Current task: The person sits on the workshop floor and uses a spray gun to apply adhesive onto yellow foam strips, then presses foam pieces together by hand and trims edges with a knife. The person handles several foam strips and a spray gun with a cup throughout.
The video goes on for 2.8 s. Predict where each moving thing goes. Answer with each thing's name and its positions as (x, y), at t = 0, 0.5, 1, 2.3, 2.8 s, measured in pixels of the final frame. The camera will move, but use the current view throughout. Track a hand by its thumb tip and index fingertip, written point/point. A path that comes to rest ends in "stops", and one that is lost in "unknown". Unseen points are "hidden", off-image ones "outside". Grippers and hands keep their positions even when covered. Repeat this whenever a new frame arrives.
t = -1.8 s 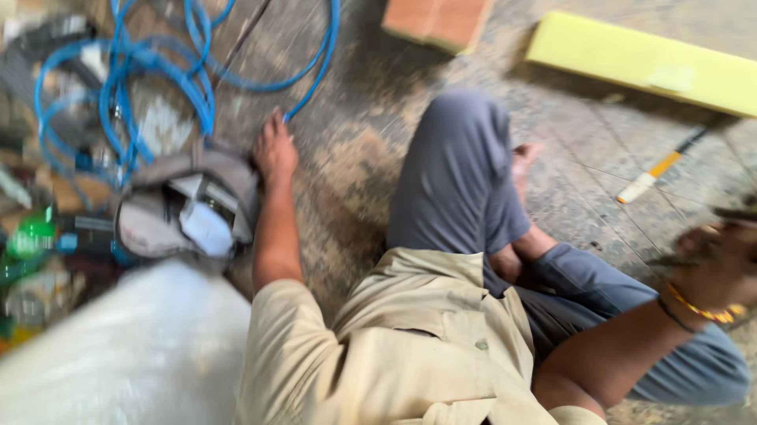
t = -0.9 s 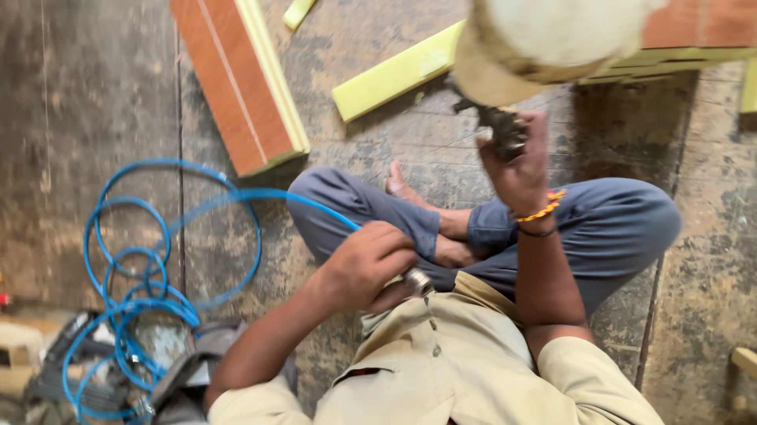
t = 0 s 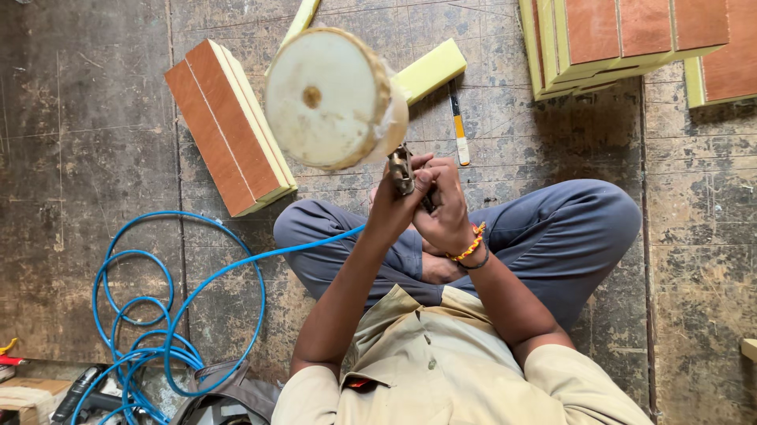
spray gun with white cup: (361, 118) (335, 108) (300, 104) (364, 45) (455, 53)
blue air hose: (172, 319) (164, 301) (203, 283) (174, 336) (156, 338)
left hand: (427, 175)/(427, 159) (400, 173)/(396, 164) (384, 175)/(373, 151) (417, 100)/(419, 120) (481, 127)/(476, 115)
right hand: (414, 198)/(419, 175) (407, 183)/(396, 166) (419, 163)/(405, 166) (441, 186)/(416, 203) (443, 161)/(467, 125)

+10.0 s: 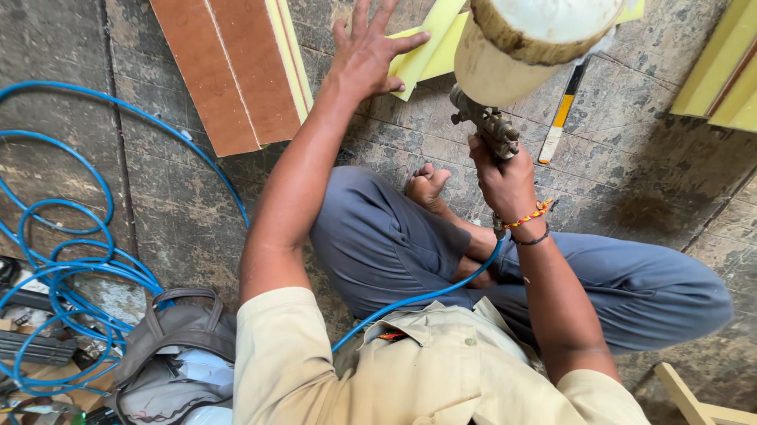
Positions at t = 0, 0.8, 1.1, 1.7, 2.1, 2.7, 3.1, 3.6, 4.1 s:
spray gun with white cup: (497, 71) (470, 85) (468, 90) (479, 72) (482, 70) (500, 79) (517, 85) (475, 127) outside
blue air hose: (101, 257) (101, 257) (101, 257) (101, 257) (101, 257) (101, 257) (101, 257) (101, 257) (83, 276)
thin yellow foam strip: (435, 26) (427, 50) (426, 51) (435, 37) (437, 35) (424, 45) (430, 36) (437, 14) outside
left hand: (399, 91)/(425, 36) (402, 92)/(430, 36) (400, 91)/(430, 36) (399, 91)/(430, 36) (402, 89)/(430, 35) (395, 86)/(421, 32) (401, 85)/(426, 34) (468, 179)/(388, 8) (54, 280)/outside
right hand: (471, 142)/(476, 141) (459, 158)/(462, 153) (458, 159)/(461, 157) (465, 143)/(467, 147) (465, 142)/(466, 148) (470, 147)/(471, 156) (484, 159)/(481, 157) (458, 171)/(478, 147) (351, 298)/(344, 270)

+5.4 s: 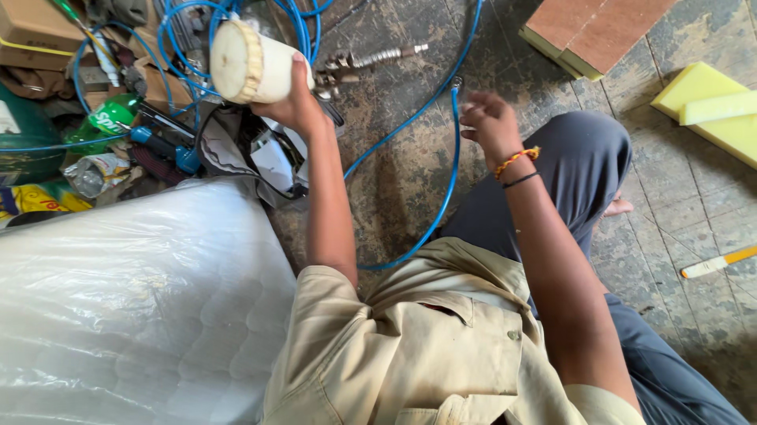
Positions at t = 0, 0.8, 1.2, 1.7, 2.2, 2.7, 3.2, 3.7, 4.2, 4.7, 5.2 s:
spray gun with white cup: (290, 71) (332, 167) (329, 181) (325, 181) (349, 176) stops
thin yellow foam strip: (721, 109) (721, 109) (721, 109) (754, 141) outside outside outside outside outside outside outside
yellow foam-covered board: (727, 132) (727, 132) (727, 132) (727, 132) (727, 132) (727, 132) (727, 132) (701, 148) (709, 117) (743, 196) outside
left hand: (294, 59)/(254, 82) (335, 152)/(312, 170) (326, 166)/(324, 168) (332, 191)/(317, 192) (662, 197)/(662, 182) (665, 225)/(658, 219) (649, 247)/(656, 234) (696, 182)/outside (740, 159)/outside outside outside
right hand: (467, 107)/(466, 92) (441, 161)/(437, 148) (554, 221)/(550, 203) unknown

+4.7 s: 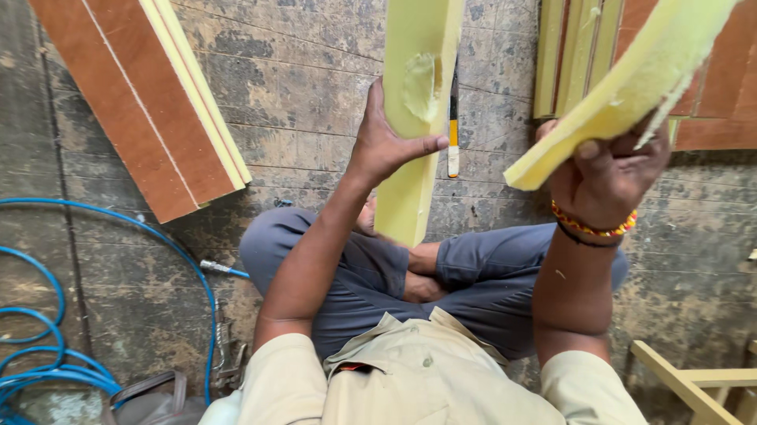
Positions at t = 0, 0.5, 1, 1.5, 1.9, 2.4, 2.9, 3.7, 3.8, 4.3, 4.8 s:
thin yellow foam strip: (645, 77) (548, 41) (541, 34) (542, 28) (540, 26) (602, 13) (619, 35) (597, 4) (590, 6) (579, 9) (559, 0)
yellow foam-covered board: (418, 94) (441, 91) (448, 89) (453, 89) (456, 90) (459, 86) stops
left hand: (448, 143)/(403, 72) (459, 155)/(394, 71) (463, 157)/(388, 70) (464, 161)/(389, 71) (466, 163)/(390, 73) (469, 157)/(394, 71) (464, 136)/(397, 72) stops
right hand: (580, 141)/(606, 102) (515, 94)/(523, 79) (504, 93)/(509, 76) (503, 92)/(510, 73) (500, 95)/(506, 77) (497, 102)/(515, 91) (492, 106)/(504, 89) (491, 103)/(501, 90) (490, 104)/(500, 90) (488, 106)/(494, 95) (486, 100)/(494, 90)

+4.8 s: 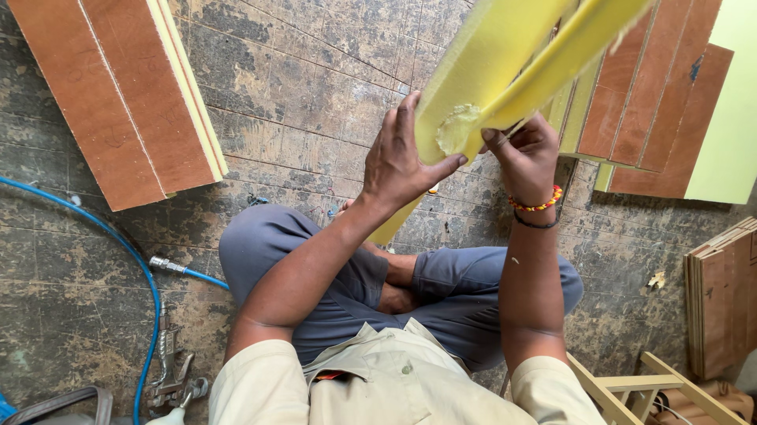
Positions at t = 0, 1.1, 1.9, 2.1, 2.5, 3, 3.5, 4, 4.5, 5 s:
thin yellow foam strip: (568, 59) (534, 68) (530, 73) (516, 64) (529, 64) (506, 54) (430, 19) outside outside outside
yellow foam-covered board: (457, 111) (452, 108) (454, 108) (444, 104) (443, 103) (433, 95) (421, 105) (385, 90) (364, 83) (359, 92)
knife with yellow and white handle: (442, 184) (442, 184) (442, 184) (442, 184) (442, 184) (442, 184) (442, 184) (442, 184) (442, 184) (494, 159)
left hand: (462, 163)/(413, 93) (449, 130)/(413, 86) (451, 140)/(409, 91) (446, 134)/(410, 90) (436, 133)/(401, 92) (429, 125)/(393, 85) (395, 95)/(420, 106) (364, 77)/(406, 99) (382, 119)/(336, 65) (369, 134)/(340, 79)
right hand: (489, 134)/(496, 126) (475, 142)/(475, 136) (461, 145)/(468, 136) (458, 145)/(466, 137) (468, 127)/(480, 117) (465, 109)/(477, 100) (490, 134)/(478, 128) (375, 230)/(393, 179) (357, 165)/(364, 139) (423, 168)/(443, 168)

